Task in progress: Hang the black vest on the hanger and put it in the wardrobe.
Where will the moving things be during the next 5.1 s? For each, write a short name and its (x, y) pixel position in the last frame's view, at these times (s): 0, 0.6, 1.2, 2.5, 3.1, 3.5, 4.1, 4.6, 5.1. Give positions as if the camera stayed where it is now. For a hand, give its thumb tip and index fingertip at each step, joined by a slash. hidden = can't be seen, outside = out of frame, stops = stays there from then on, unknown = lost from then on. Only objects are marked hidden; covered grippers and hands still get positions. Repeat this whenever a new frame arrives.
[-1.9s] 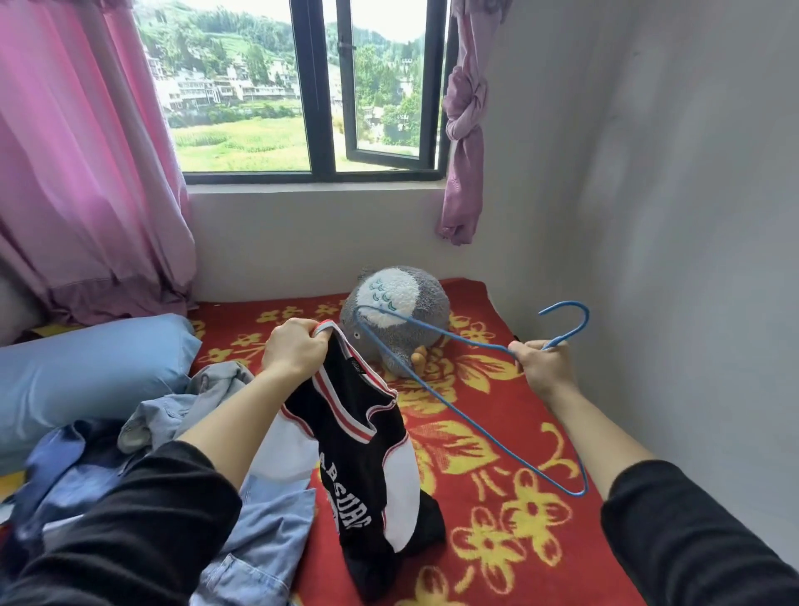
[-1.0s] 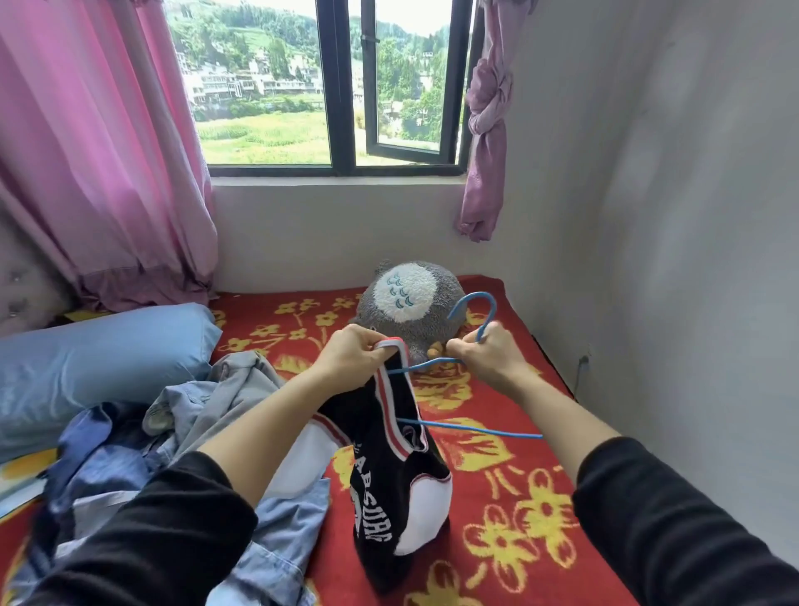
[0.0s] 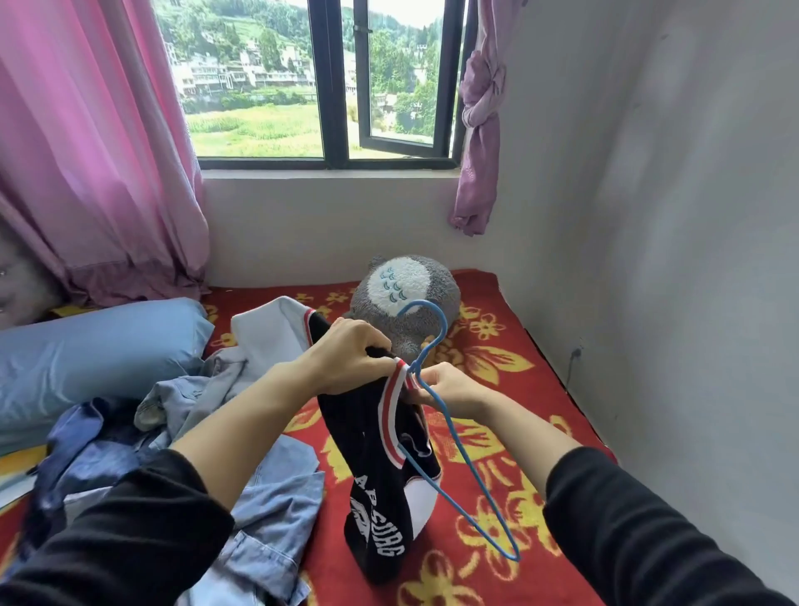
black number 23 jersey vest: (372, 450) (358, 451) (359, 429) (220, 575) hidden hidden hidden hidden hidden
blue hanger: (424, 406) (350, 339) (344, 306) (26, 406) hidden hidden hidden hidden hidden
left hand: (395, 359)/(364, 365) (314, 324)/(289, 352) (319, 295)/(312, 325) outside unknown
right hand: (398, 395)/(409, 408) (498, 421)/(510, 428) (384, 317)/(385, 324) outside/(99, 350) unknown

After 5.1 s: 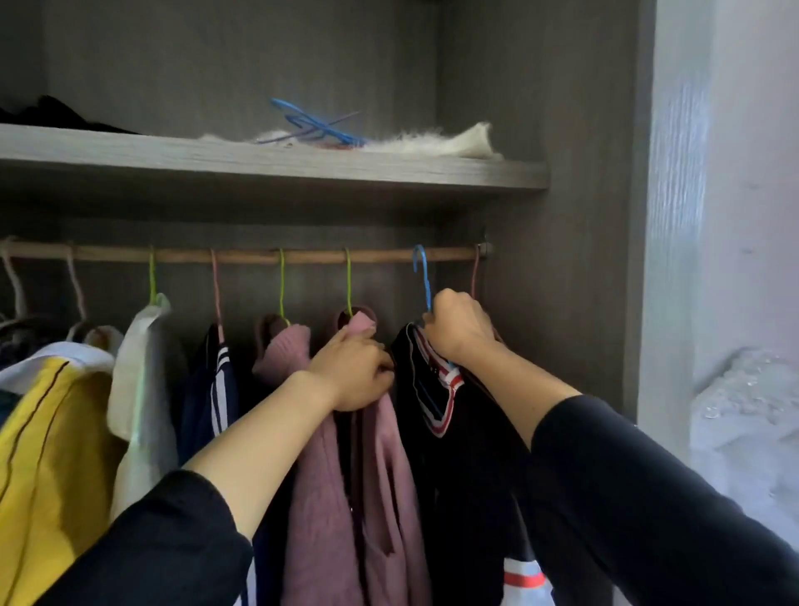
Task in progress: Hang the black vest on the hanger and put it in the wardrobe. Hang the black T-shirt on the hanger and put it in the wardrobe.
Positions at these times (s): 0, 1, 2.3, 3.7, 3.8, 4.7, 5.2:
black number 23 jersey vest: (462, 487) (415, 449) (436, 477) hidden hidden hidden hidden
blue hanger: (428, 312) (380, 309) (388, 316) hidden hidden hidden hidden
pink hanger: (478, 294) (478, 294) (472, 380) hidden hidden hidden hidden
left hand: (393, 369)/(398, 362) (359, 312)/(339, 241) (381, 301)/(349, 247) unknown
right hand: (428, 312)/(435, 312) (378, 305)/(389, 318) (444, 311)/(440, 331) unknown

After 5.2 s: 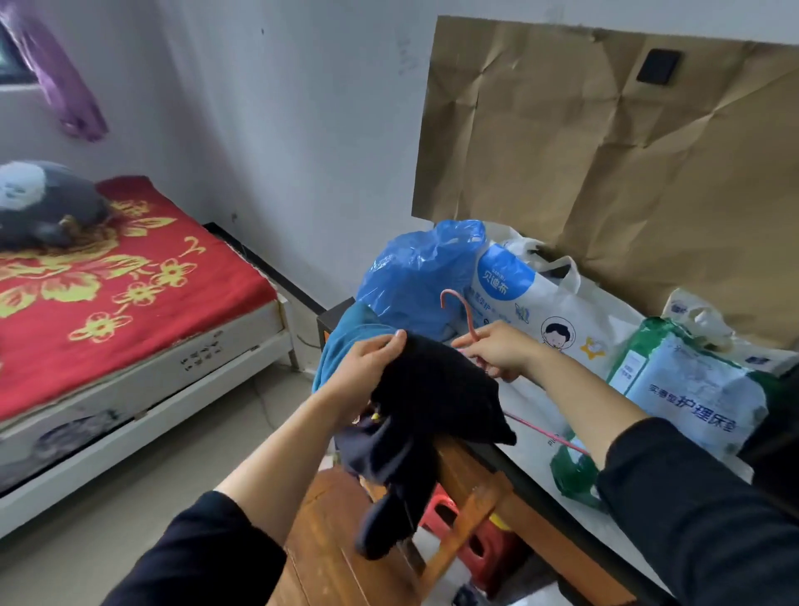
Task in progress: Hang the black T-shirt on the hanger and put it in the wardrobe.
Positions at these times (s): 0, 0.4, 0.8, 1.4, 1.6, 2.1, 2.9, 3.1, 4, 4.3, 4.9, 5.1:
pink hanger: (487, 375) (390, 350) (340, 335) (68, 494) (61, 465) outside outside outside outside outside outside outside
black and teal ATTACK T-shirt: (406, 406) (231, 390) outside outside outside outside outside outside outside outside outside outside
left hand: (406, 333)/(419, 356) (132, 231)/(195, 240) outside outside outside outside outside outside outside outside unknown
right hand: (469, 353)/(451, 352) (358, 346)/(354, 347) (330, 325)/(329, 329) outside outside outside outside outside outside outside outside outside

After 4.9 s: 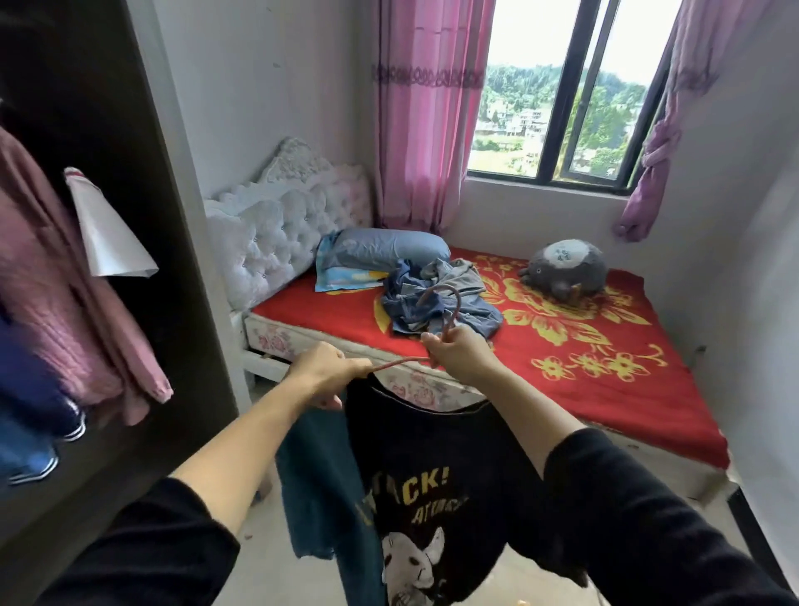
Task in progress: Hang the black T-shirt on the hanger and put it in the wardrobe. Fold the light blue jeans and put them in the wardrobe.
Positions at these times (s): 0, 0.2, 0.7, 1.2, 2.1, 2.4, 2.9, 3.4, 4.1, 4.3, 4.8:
pink hanger: (437, 365) (423, 365) (328, 315) (221, 244) (113, 144) (60, 93) (8, 49) (20, 76) (20, 76) (20, 76) hidden
black and teal ATTACK T-shirt: (418, 494) (398, 500) (329, 436) (245, 344) (146, 207) (92, 162) (51, 123) (154, 189) (154, 189) (154, 189) hidden
left hand: (366, 363)/(345, 376) (341, 391)/(336, 373) (237, 346)/(239, 348) (159, 283)/(152, 255) (51, 136)/(49, 140) (21, 112)/outside (14, 105)/outside (15, 105)/outside (155, 157)/(145, 141) (245, 206)/(239, 192) (377, 268)/(376, 263)
right hand: (423, 340)/(434, 366) (407, 346)/(414, 361) (315, 305)/(322, 315) (222, 226)/(230, 233) (97, 127)/(98, 133) (44, 81)/(44, 87) outside (18, 68)/(25, 61) (203, 162)/(199, 151) (293, 209)/(292, 201) (415, 269)/(417, 267)

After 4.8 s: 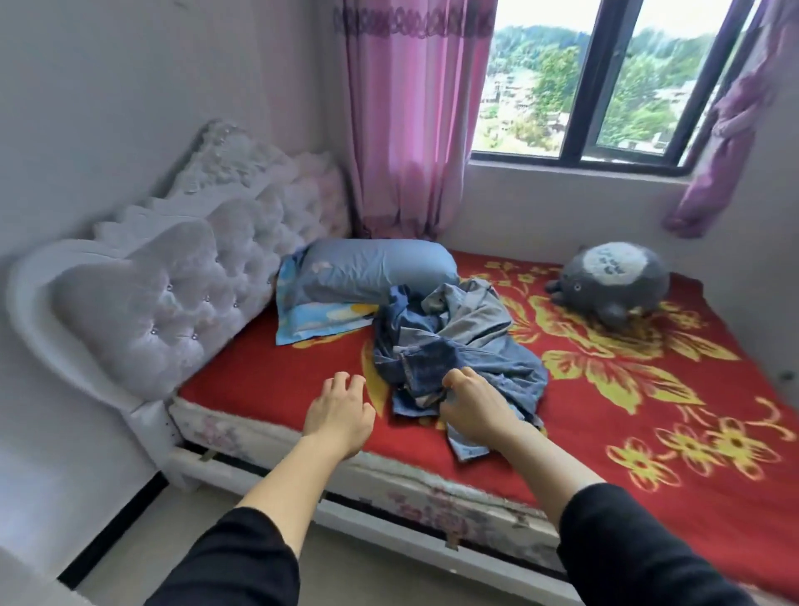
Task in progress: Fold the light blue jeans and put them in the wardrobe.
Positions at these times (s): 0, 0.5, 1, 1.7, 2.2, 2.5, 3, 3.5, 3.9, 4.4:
light blue drawstring jeans: (499, 381) (499, 381) (499, 381) (512, 348) (604, 303) (684, 327) (723, 349) (755, 371) (770, 367) outside
left hand: (366, 399)/(361, 378) (461, 373)/(457, 367) (496, 385)/(473, 379) (510, 379)/(494, 350) (584, 368)/(575, 356) (661, 354)/(666, 364) (698, 321)/(694, 335) (688, 374)/(700, 373) (752, 419)/(723, 410) (793, 305)/(783, 299)
right hand: (446, 397)/(447, 385) (523, 381)/(526, 379) (528, 384)/(534, 379) (543, 354)/(546, 354) (653, 288)/(640, 279) (764, 285)/(757, 285) (740, 372)/(721, 362) (789, 380)/(778, 377) outside outside

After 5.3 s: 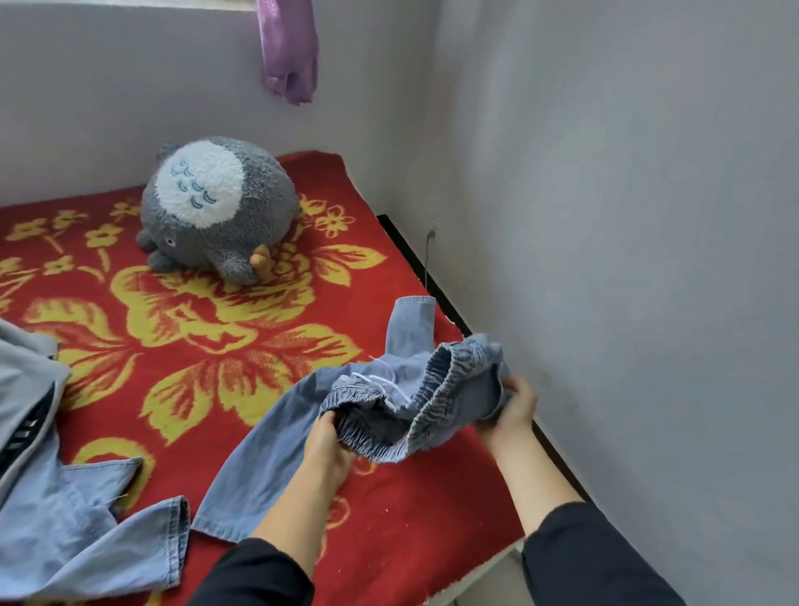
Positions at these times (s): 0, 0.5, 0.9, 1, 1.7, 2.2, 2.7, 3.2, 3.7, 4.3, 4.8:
light blue drawstring jeans: (393, 400) (385, 439) (357, 454) (346, 465) (245, 268) (282, 406) (296, 415) (321, 503) (305, 499) (286, 444) (253, 425)
left hand: (348, 408)/(355, 401) (361, 409)/(379, 415) (259, 511)/(254, 527) (256, 506)/(258, 526) (160, 374)/(174, 375) (236, 559)/(218, 548) (266, 513)/(257, 522) outside (209, 514)/(212, 509) (196, 456)/(177, 445) (145, 374)/(109, 363)
right hand: (495, 377)/(477, 367) (413, 456)/(423, 441) (430, 506)/(430, 504) (424, 500)/(431, 496) (356, 287)/(369, 293) (383, 460)/(388, 453) (401, 487)/(390, 465) (448, 600)/(445, 598) (289, 465)/(291, 458) (299, 390)/(300, 393) (196, 357)/(193, 363)

